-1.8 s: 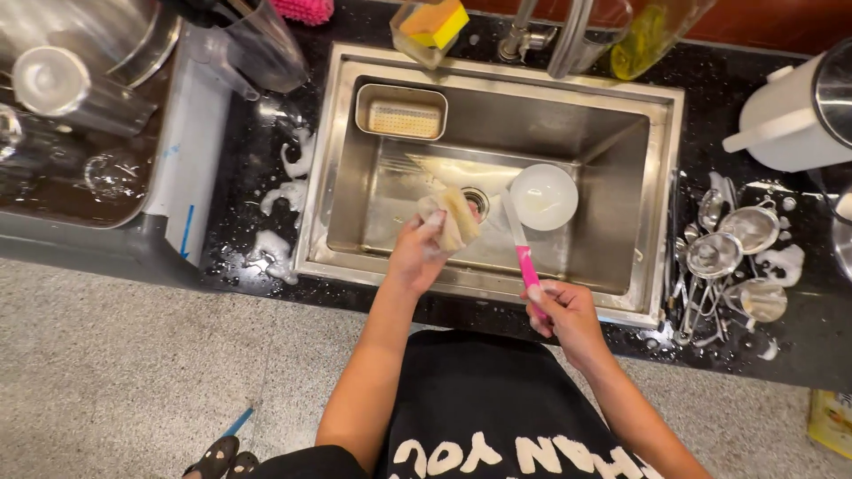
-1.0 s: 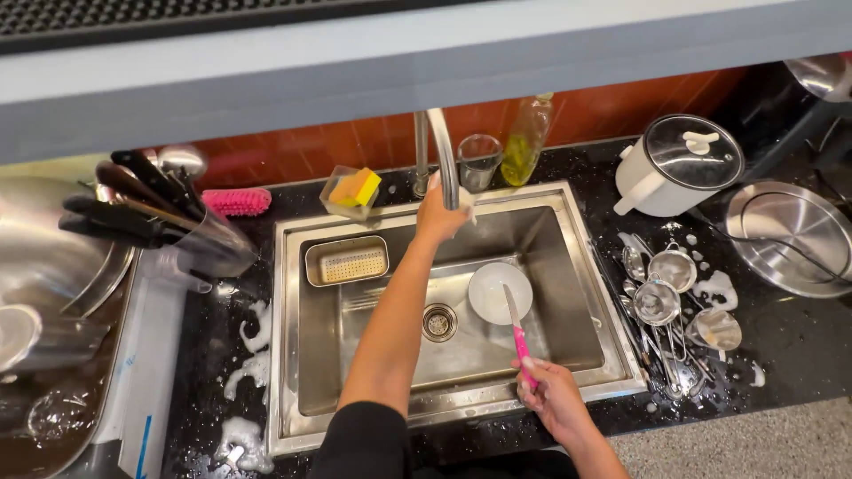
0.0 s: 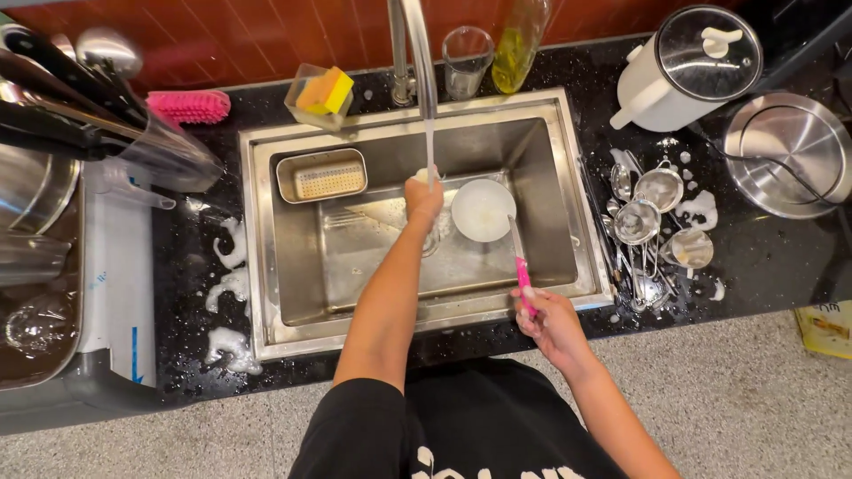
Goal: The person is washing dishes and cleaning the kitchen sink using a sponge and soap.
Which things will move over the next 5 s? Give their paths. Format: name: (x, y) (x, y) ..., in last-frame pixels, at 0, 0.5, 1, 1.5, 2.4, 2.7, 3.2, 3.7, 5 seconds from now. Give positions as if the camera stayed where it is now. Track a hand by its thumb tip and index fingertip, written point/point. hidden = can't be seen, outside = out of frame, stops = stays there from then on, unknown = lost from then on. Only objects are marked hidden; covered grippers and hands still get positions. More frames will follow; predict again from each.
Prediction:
beige dishcloth: (427, 180) (432, 212) (434, 203) (425, 197) (420, 183) (436, 188) (420, 189) (440, 192) hidden
pink-handled knife: (520, 263) (528, 260) (531, 260) (528, 261) (500, 255) (504, 255) (502, 255) (505, 255) (523, 235)
left hand: (438, 168)/(436, 181) (421, 164)/(438, 189) (435, 179)/(435, 195) (423, 171)/(434, 184) (427, 169)/(437, 184) (435, 166)/(441, 184) (430, 169)/(436, 184) (445, 165)/(445, 183) (480, 56)/(486, 38)
right hand: (526, 290)/(513, 296) (534, 286)/(521, 291) (539, 288)/(526, 291) (541, 293)/(528, 294) (510, 291)/(498, 294) (513, 290)/(502, 294) (511, 289)/(499, 294) (513, 290)/(501, 293) (550, 273)/(536, 276)

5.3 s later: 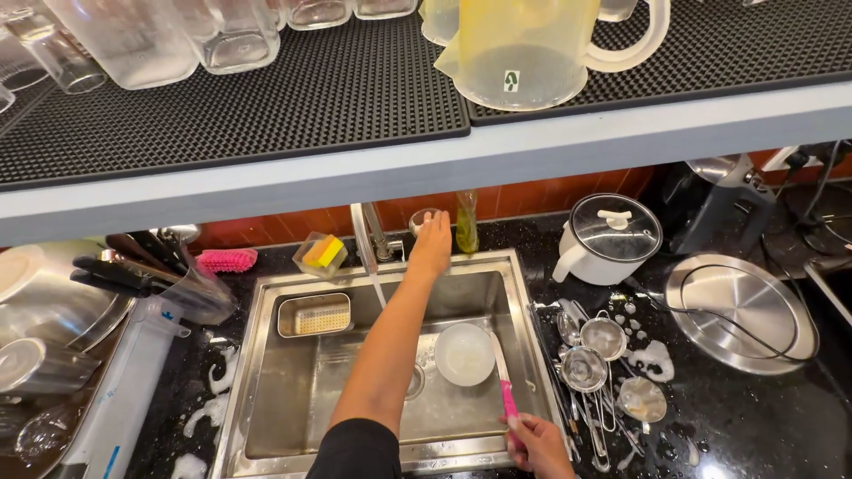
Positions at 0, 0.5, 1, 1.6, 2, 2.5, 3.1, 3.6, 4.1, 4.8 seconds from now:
pink-handled knife: (505, 382) (529, 391) (449, 349) (413, 321) (411, 327) (568, 383) (598, 394) stops
white bowl: (465, 354) (465, 354) (465, 354) (465, 354) (465, 354) (465, 354) (465, 354) (465, 354) (435, 350) (453, 357)
yellow and orange sponge: (322, 251) (322, 251) (322, 251) (322, 251) (322, 251) (322, 251) (322, 251) (322, 251) (322, 251) (322, 285)
left hand: (442, 249)/(444, 213) (495, 356)/(502, 358) (440, 332)/(450, 332) (390, 314)/(392, 310) (400, 306)/(399, 300) (553, 349)/(553, 348) (496, 404)/(498, 398) (331, 447)/(336, 443) (297, 341)/(293, 336) (310, 283)/(303, 279)
right hand: (511, 418)/(501, 420) (537, 427)/(525, 431) (457, 396)/(455, 392) (399, 341)/(398, 339) (410, 343)/(406, 347) (572, 406)/(575, 385) (552, 400)/(562, 373) (472, 378)/(478, 383) (449, 359)/(452, 358) (472, 382)/(473, 381)

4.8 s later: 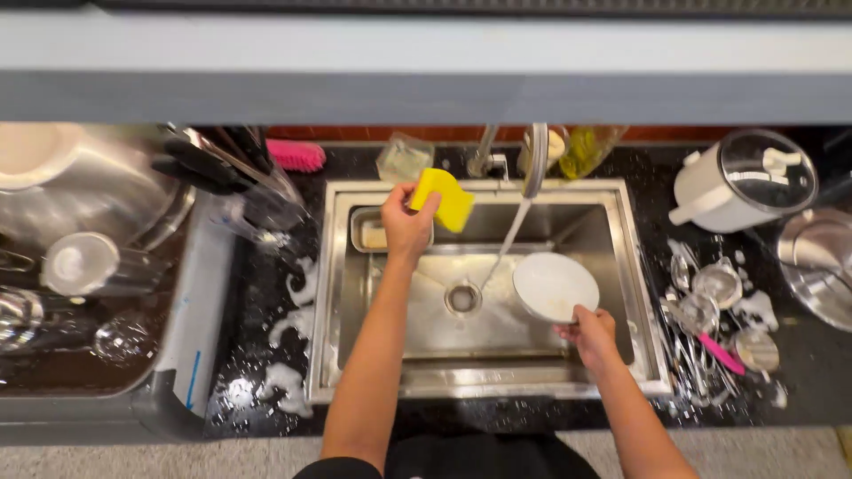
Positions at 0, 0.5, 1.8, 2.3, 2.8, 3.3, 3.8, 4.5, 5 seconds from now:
white bowl: (555, 287) (611, 340) (585, 311) (606, 294) (589, 302) (567, 305) (569, 305) (557, 330) (549, 309)
yellow and orange sponge: (443, 200) (504, 268) (598, 286) (584, 304) (585, 321) hidden hidden (522, 339) (551, 295)
left hand: (435, 196)/(423, 191) (484, 238)/(509, 257) (596, 303)/(597, 291) (578, 313)/(572, 309) (585, 351)/(581, 323) (580, 361)/(581, 354) (571, 358)/(572, 355) (543, 368)/(542, 344) (528, 291)/(508, 266)
right hand: (574, 313)/(568, 311) (646, 362)/(646, 340) (640, 308)/(620, 290) (664, 292)/(641, 275) (649, 288)/(621, 282) (600, 321)/(589, 306) (604, 300)/(582, 294) (589, 298)/(553, 301) (602, 292)/(579, 299)

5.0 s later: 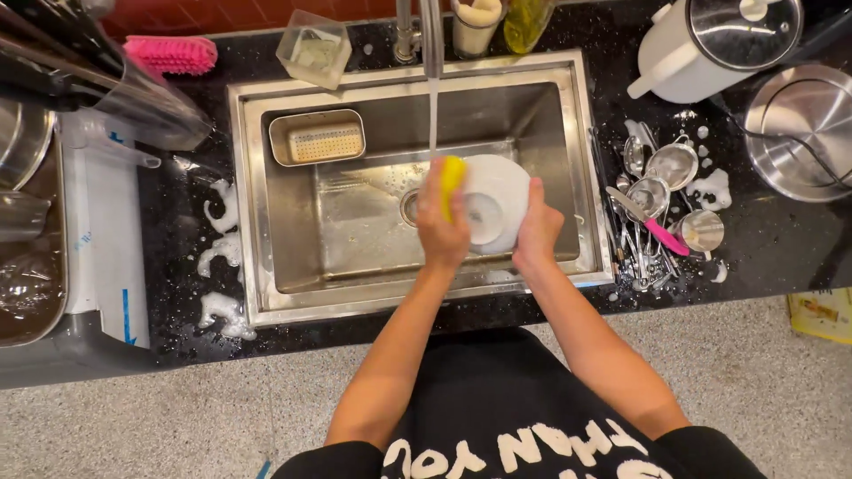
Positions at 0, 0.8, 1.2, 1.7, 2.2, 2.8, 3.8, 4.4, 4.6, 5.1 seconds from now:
white bowl: (485, 205) (488, 197) (506, 214) (494, 209) (458, 200) (437, 167) (439, 164) (408, 196) (459, 202) (429, 158)
yellow and orange sponge: (451, 184) (483, 210) (509, 149) (479, 177) (319, 32) (290, 51) stops
left hand: (445, 185)/(424, 158) (483, 224)/(486, 195) (520, 174)/(519, 153) (475, 203)/(484, 168) (313, 26)/(296, 17) (427, 126)/(411, 142) (422, 153)/(414, 158) (388, 192)/(368, 183) (462, 174)/(443, 160) (403, 172)/(385, 133)
right hand: (537, 182)/(515, 192) (546, 185)/(522, 182) (538, 175)/(516, 186) (525, 181)/(509, 191) (503, 177)/(494, 180) (470, 154)/(450, 146) (470, 171)/(460, 129) (435, 176)/(423, 161) (479, 173)/(468, 161) (447, 171)/(445, 158)

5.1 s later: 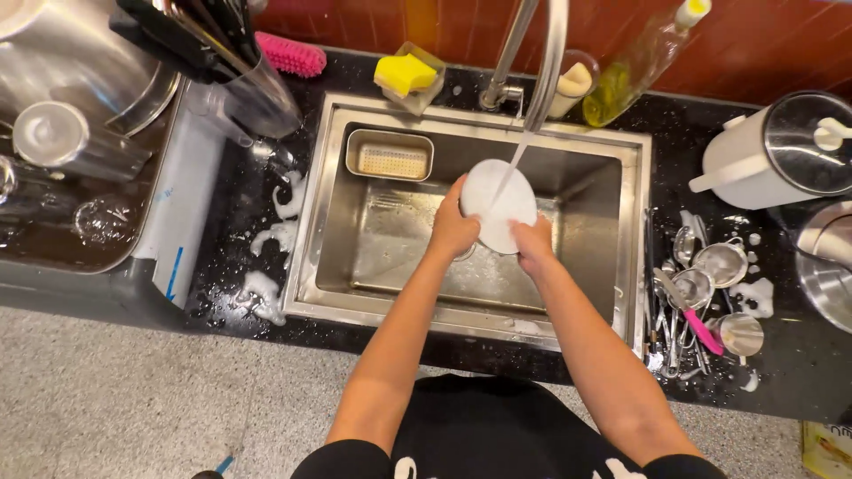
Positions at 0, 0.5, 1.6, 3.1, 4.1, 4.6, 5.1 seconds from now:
white bowl: (498, 206) (505, 224) (491, 218) (42, 239) outside outside outside
left hand: (475, 215)/(466, 175) (488, 170)/(488, 189) (459, 238)/(466, 211) (60, 247)/(72, 226) outside outside outside
right hand: (509, 221)/(508, 209) (523, 223)/(488, 235) (519, 235)/(520, 180) (193, 161)/(171, 161) outside/(4, 103) outside outside

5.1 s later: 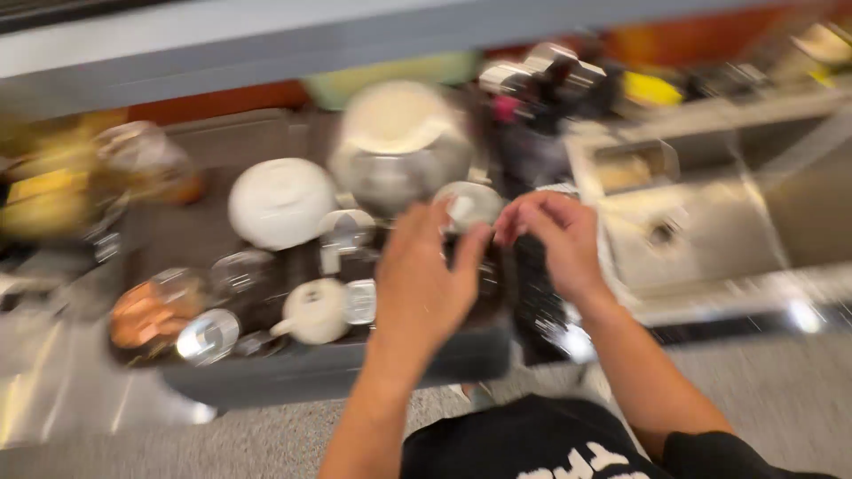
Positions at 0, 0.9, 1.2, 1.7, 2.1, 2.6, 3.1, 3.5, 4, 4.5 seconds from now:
left hand: (482, 229)/(457, 202) outside outside outside outside outside outside outside outside outside
right hand: (525, 205)/(509, 211) outside outside outside outside outside outside outside outside outside

